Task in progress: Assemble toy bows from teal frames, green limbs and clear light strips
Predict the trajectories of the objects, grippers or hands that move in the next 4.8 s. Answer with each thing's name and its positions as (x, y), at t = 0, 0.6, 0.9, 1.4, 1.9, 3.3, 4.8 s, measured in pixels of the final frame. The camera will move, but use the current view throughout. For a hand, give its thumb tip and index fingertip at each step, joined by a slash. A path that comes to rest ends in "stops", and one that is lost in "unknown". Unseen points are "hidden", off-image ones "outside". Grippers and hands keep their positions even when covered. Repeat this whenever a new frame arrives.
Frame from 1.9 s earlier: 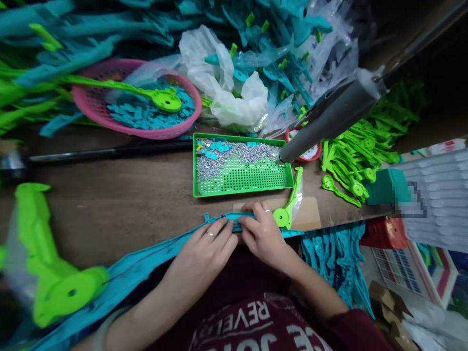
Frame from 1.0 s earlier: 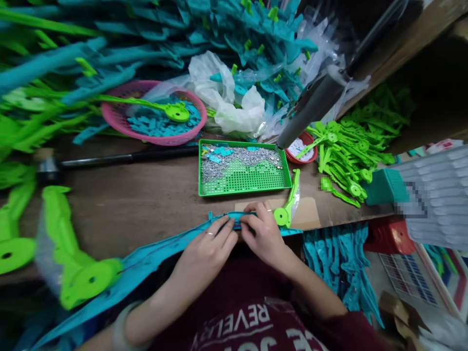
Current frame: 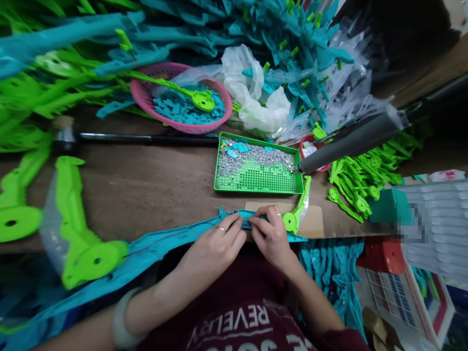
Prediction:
teal bow frame half (open inner side): (222, 220) (228, 223) (232, 230) (239, 241) (237, 232) (230, 232) (225, 229)
left hand: (233, 237)/(240, 236) (233, 235)/(239, 238) (236, 232)/(239, 235) (241, 231)/(244, 231) (239, 237)/(247, 229) (235, 246)/(244, 236) (238, 241)/(238, 239)
right hand: (255, 222)/(245, 221) (268, 222)/(260, 221) (261, 232)/(256, 234) (263, 221)/(257, 224) (252, 231)/(249, 226) (263, 231)/(260, 230) (261, 220)/(255, 216)

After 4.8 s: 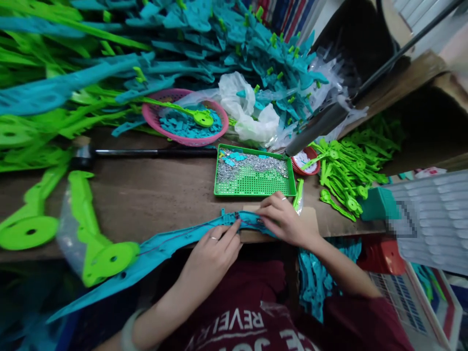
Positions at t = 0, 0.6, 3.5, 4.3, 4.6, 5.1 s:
teal bow frame half (open inner side): (227, 220) (229, 232) (241, 247) stops
teal bow frame half (smooth cover): hidden hidden hidden (242, 221) (236, 223) (233, 230)
left hand: (238, 240)/(238, 239) (199, 254)/(205, 239) unknown
right hand: (258, 219)/(253, 217) (248, 242)/(240, 235) unknown

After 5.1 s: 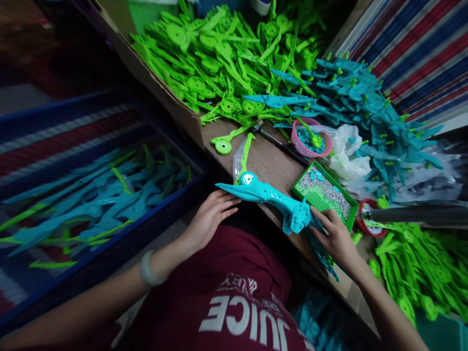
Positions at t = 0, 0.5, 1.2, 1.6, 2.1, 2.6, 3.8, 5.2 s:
teal bow frame half (smooth cover): (297, 215) (295, 219) (315, 218) (309, 219) (296, 218) (289, 222) (297, 215) (305, 219)
gray electric screwdriver: (417, 215) (417, 215) (417, 215) (417, 215) (417, 215) (417, 215) (417, 215) (382, 181)
left hand: (232, 201)/(232, 193) (233, 199)/(235, 195) (225, 236)/(239, 230) (229, 213)/(232, 213) (208, 192)/(206, 179) (231, 198)/(233, 195) (293, 241)/(307, 230) (298, 233)/(307, 230)
right hand: (311, 226)/(308, 208) (310, 229)/(309, 210) (330, 223)/(329, 211) (323, 225)/(321, 208) (308, 229)/(306, 211) (307, 233)/(307, 213) (326, 235)/(330, 227) (351, 181)/(352, 182)

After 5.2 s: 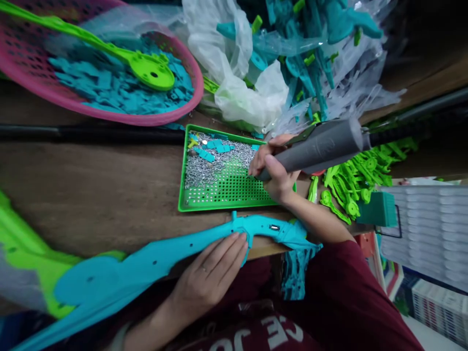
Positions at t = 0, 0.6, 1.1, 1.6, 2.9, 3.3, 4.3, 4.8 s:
teal bow frame half (smooth cover): (238, 230) (237, 234) (222, 239) (237, 233) (237, 236) (236, 232) (237, 231) (234, 243)
gray electric screwdriver: (314, 149) (364, 186) (307, 291) (292, 164) (377, 305) (299, 142) (337, 252) (423, 167)
left hand: (236, 263)/(247, 247) (236, 264)/(246, 250) (226, 274)/(241, 259) (233, 266)/(246, 249) (232, 264)/(242, 249) (233, 266)/(244, 248) (234, 263)/(246, 251) (210, 169)/(209, 167)
right hand: (264, 156)/(271, 145) (280, 188)/(290, 158) (214, 270)/(216, 250) (232, 186)/(237, 156) (250, 348)/(248, 291) (247, 154)/(254, 135) (260, 259)/(264, 227) (354, 166)/(347, 145)

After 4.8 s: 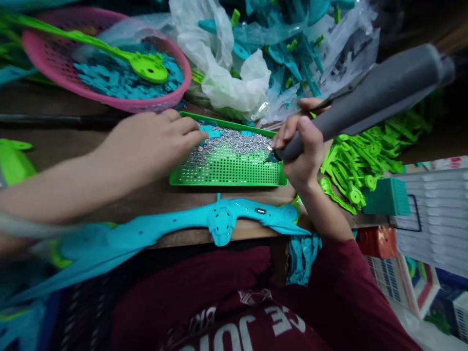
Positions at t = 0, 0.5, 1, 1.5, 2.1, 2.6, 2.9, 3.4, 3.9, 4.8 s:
teal bow frame half (smooth cover): (221, 220) (221, 220) (225, 229) (223, 224) (223, 234) (228, 203) (222, 207) (221, 221) (225, 223) (218, 228)
gray electric screwdriver: (366, 100) (337, 90) (310, 116) (301, 109) (285, 107) (290, 108) (297, 112) (374, 151) (312, 216) (312, 126)
small teal battery cover: hidden hidden (253, 205) (244, 200) (258, 210) (259, 212) (260, 214) (244, 215) stops
left hand: (188, 143)/(195, 148) (225, 147)/(215, 149) (264, 199)/(258, 205) (248, 199)/(253, 200) (255, 216)/(258, 215) (255, 220)/(260, 217) (250, 224)/(261, 218) (256, 233)/(262, 219) (257, 240)/(267, 229) (276, 235)/(284, 225)
right hand: (304, 116)/(308, 103) (301, 109)/(298, 103) (284, 127)/(281, 123) (274, 126)/(276, 126) (266, 129)/(272, 127) (263, 130)/(272, 126) (267, 129)/(274, 125) (310, 153)/(317, 136) (242, 217)/(250, 196) (262, 130)/(271, 118)

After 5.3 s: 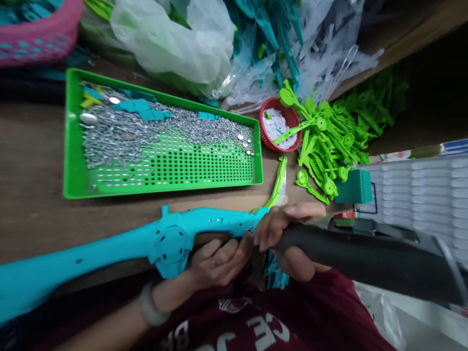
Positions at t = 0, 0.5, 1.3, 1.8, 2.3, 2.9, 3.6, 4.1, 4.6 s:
teal bow frame half (smooth cover): (171, 245) (174, 245) (164, 249) (168, 247) (166, 249) (168, 263) (181, 295) (209, 277) (213, 274)
green limb with clear light strip: (278, 187) (278, 187) (278, 187) (278, 187) (278, 187) (278, 199) (268, 200) (262, 215) (261, 211)
gray electric screwdriver: (369, 255) (328, 291) (367, 147) (354, 252) (283, 155) (192, 30) stops
left hand: (243, 253)/(254, 251) (243, 258)/(250, 257) (251, 244)/(262, 233) (252, 247)/(263, 236) (246, 255)/(266, 248) (264, 246)/(258, 242) (260, 291)/(248, 273) (261, 285)/(255, 267) (263, 274)/(255, 262)
right hand: (285, 261)/(299, 221) (249, 312)/(232, 271) (287, 148)/(284, 128) (285, 235)/(298, 215) unknown

